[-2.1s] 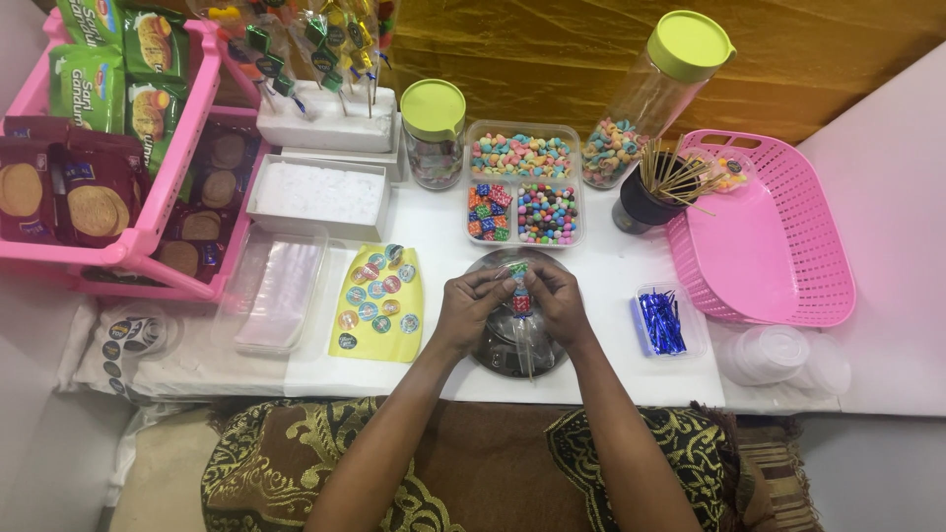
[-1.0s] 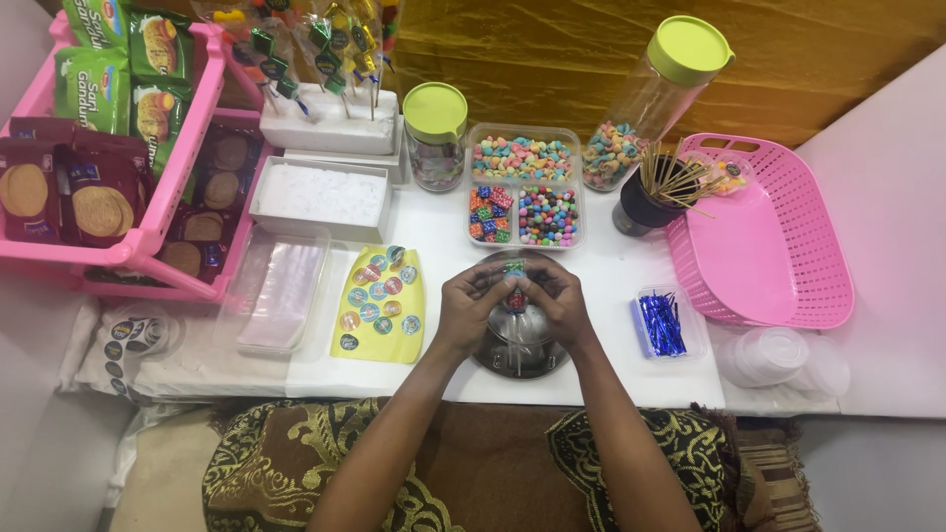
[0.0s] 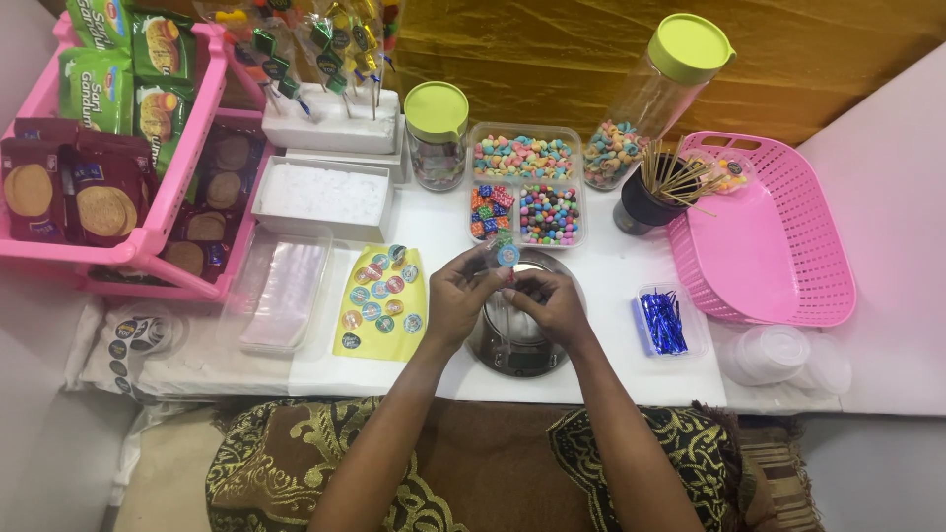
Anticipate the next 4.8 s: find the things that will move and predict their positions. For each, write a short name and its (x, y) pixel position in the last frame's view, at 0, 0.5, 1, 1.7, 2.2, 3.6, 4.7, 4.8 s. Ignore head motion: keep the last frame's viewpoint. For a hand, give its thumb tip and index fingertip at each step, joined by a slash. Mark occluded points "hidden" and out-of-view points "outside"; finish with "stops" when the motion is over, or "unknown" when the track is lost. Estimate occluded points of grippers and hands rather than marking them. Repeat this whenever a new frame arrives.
wrapped dice skewer with sticker: (506, 266) (549, 246) (438, 130) (390, 131) (391, 132) (385, 126) stops
left hand: (510, 274)/(493, 243) (496, 284)/(514, 273) (541, 324)/(523, 303) (513, 319)/(504, 299) (427, 354)/(419, 335) (522, 308)/(509, 288) (533, 310)/(533, 303) (534, 311)/(532, 303)
right hand: (503, 298)/(505, 286) (539, 260)/(540, 258) (417, 152)/(431, 146) (386, 152)/(390, 146) (388, 158)/(391, 152) (386, 188)/(415, 210) (598, 255)/(587, 283) (595, 256)/(585, 282)

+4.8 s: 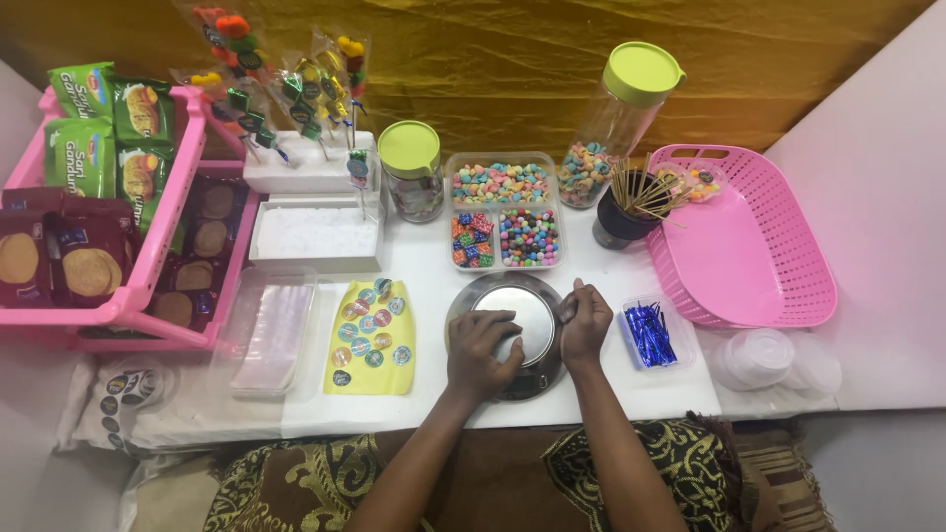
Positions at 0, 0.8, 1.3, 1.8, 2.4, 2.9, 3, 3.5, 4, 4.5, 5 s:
wooden skewer: hidden hidden (688, 211) (479, 326) (490, 342) (489, 340) (489, 340) (478, 338) (477, 332) (488, 334) (497, 331)
left hand: (520, 339)/(519, 332) (526, 343)/(524, 335) (525, 342)/(524, 335) (479, 323)/(499, 334) (493, 320)/(499, 338) (494, 322)/(498, 340) (494, 323)/(498, 339) (487, 319)/(496, 337) (486, 318)/(493, 337) (495, 314)/(491, 345) (503, 326)/(501, 343)
right hand: (578, 281)/(570, 307) (686, 231)/(690, 227) (664, 261)/(667, 256) (502, 381)/(498, 378) (497, 234)/(496, 228) (489, 230)/(487, 222) (488, 230)/(487, 223) (488, 227)/(483, 227) (481, 252)/(477, 249) (504, 271)/(499, 260) (502, 268)/(501, 263)

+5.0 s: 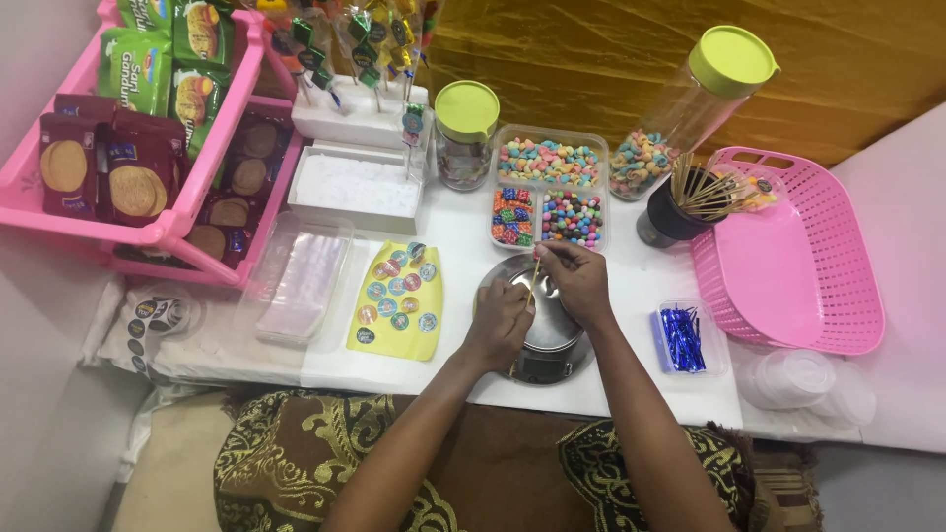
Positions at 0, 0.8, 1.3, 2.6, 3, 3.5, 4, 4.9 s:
red dice bead: (538, 254) (546, 250) (545, 251) (537, 260) (535, 265) (529, 271) stops
right hand: (539, 248)/(538, 242) (553, 245)/(550, 240) (550, 245)/(548, 241) (541, 253)/(541, 246) (535, 258)/(538, 250) (528, 266)/(531, 255) (524, 274)/(527, 264) (533, 269)/(536, 233)

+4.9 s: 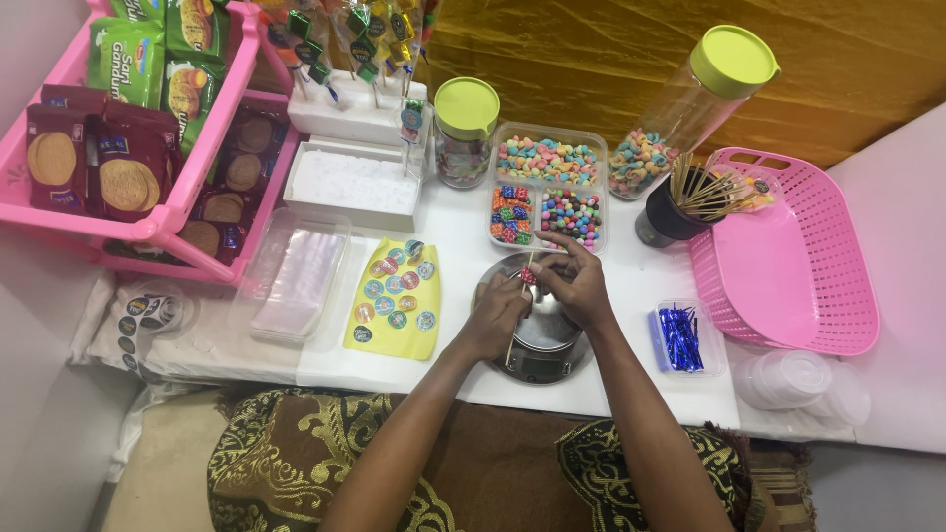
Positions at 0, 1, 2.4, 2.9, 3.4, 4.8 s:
red dice bead: (528, 275) (524, 276) (527, 297) stops
green dice bead: hidden hidden hidden hidden (537, 228) (536, 260)
right hand: (532, 268)/(536, 232) (529, 273)/(533, 230) (529, 234)/(526, 228) (526, 241)/(528, 234) (531, 228)/(527, 220) (539, 257)/(535, 248)

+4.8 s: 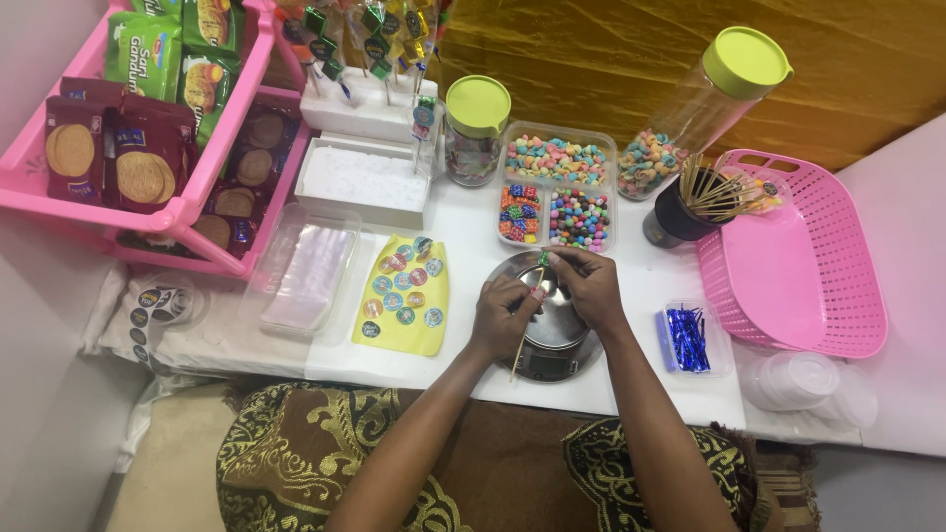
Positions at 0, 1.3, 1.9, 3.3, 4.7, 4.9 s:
green dice bead: (545, 259) (531, 275) (539, 271) stops
right hand: (549, 256)/(544, 247) (534, 272)/(531, 261) (546, 281)/(535, 256) (545, 265)/(540, 255) stops

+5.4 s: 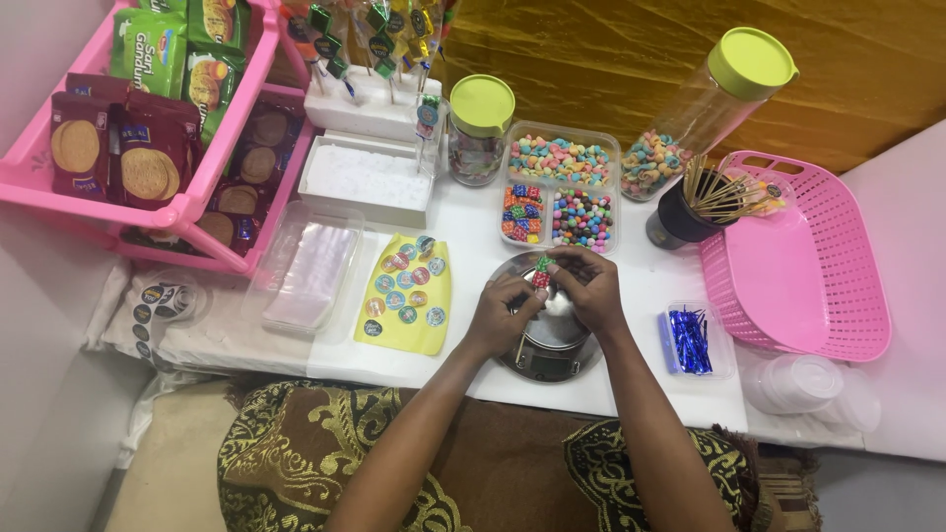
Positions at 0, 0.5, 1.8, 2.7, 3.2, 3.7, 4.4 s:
left hand: (548, 292)/(537, 308) (539, 283)/(536, 293) (546, 281)/(542, 280) stops
right hand: (548, 266)/(547, 250) (547, 271)/(549, 243) (550, 273)/(548, 248) (573, 242)/(560, 226) (539, 231)/(538, 221) (534, 236)/(537, 222) (532, 228)/(541, 226)

